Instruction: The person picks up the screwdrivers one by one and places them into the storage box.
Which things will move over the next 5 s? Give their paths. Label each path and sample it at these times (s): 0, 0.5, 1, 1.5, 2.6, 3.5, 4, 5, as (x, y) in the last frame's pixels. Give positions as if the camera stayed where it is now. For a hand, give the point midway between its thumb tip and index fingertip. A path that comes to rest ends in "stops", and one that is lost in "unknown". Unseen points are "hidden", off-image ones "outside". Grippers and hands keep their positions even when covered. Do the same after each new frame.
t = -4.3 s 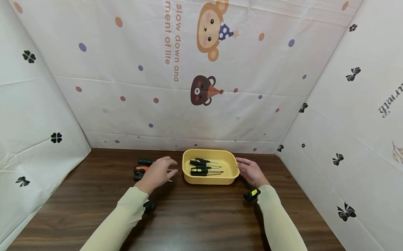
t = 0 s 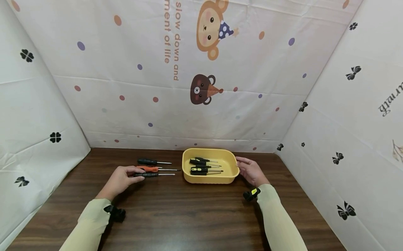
large black screwdriver: (155, 174) (158, 170) (168, 165) (179, 164) (197, 164) (204, 168) (205, 171) (206, 174)
left hand: (144, 177) (148, 172) (158, 169) (169, 166) (192, 166) (202, 169) (200, 173) (197, 175)

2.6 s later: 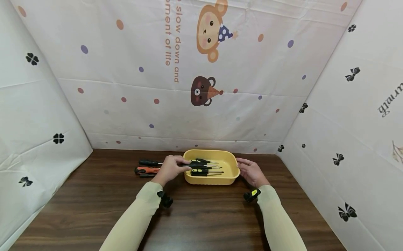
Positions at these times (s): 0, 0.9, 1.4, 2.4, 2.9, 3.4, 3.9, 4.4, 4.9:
large black screwdriver: (198, 165) (205, 169) (205, 172) stops
left hand: (192, 167) (203, 170) (201, 174) (197, 176) (198, 175) (199, 175) (195, 168) (182, 168) (166, 170)

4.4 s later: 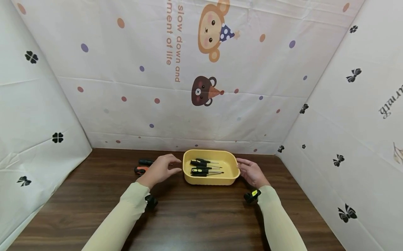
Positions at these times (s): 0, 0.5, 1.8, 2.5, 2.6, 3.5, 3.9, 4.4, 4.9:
small black screwdriver: hidden hidden (151, 175) (151, 175) (151, 175) (153, 176) (159, 171) (165, 166) (173, 165)
left hand: (182, 168) (167, 170) (149, 177) (148, 180) (148, 180) (148, 181) (153, 175) (160, 169) (167, 166)

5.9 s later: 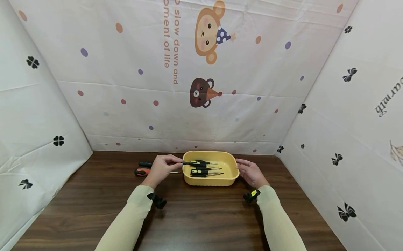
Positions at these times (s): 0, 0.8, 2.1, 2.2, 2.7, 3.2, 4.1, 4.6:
small black screwdriver: (190, 163) (199, 165) (204, 171) (204, 172) (205, 175) stops
left hand: (184, 164) (195, 166) (200, 173) (200, 174) (198, 173) (198, 174) (200, 170) (193, 167)

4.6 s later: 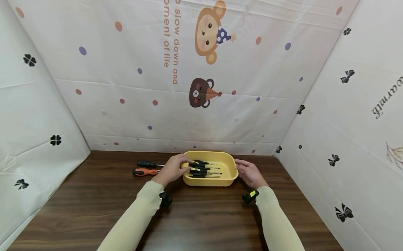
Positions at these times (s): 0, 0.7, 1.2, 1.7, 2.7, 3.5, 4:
left hand: (192, 167) (172, 168) (162, 170) (152, 172) (142, 171) (143, 174) (144, 175)

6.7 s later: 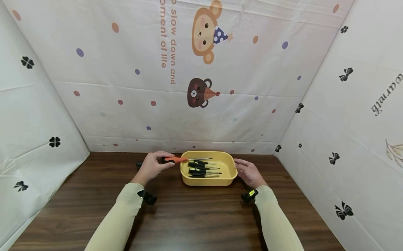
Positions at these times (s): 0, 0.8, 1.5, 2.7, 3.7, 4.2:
orange-handled screwdriver: (186, 160) (200, 166) (206, 170) (207, 174) stops
left hand: (175, 162) (190, 166) (198, 170) (200, 177) stops

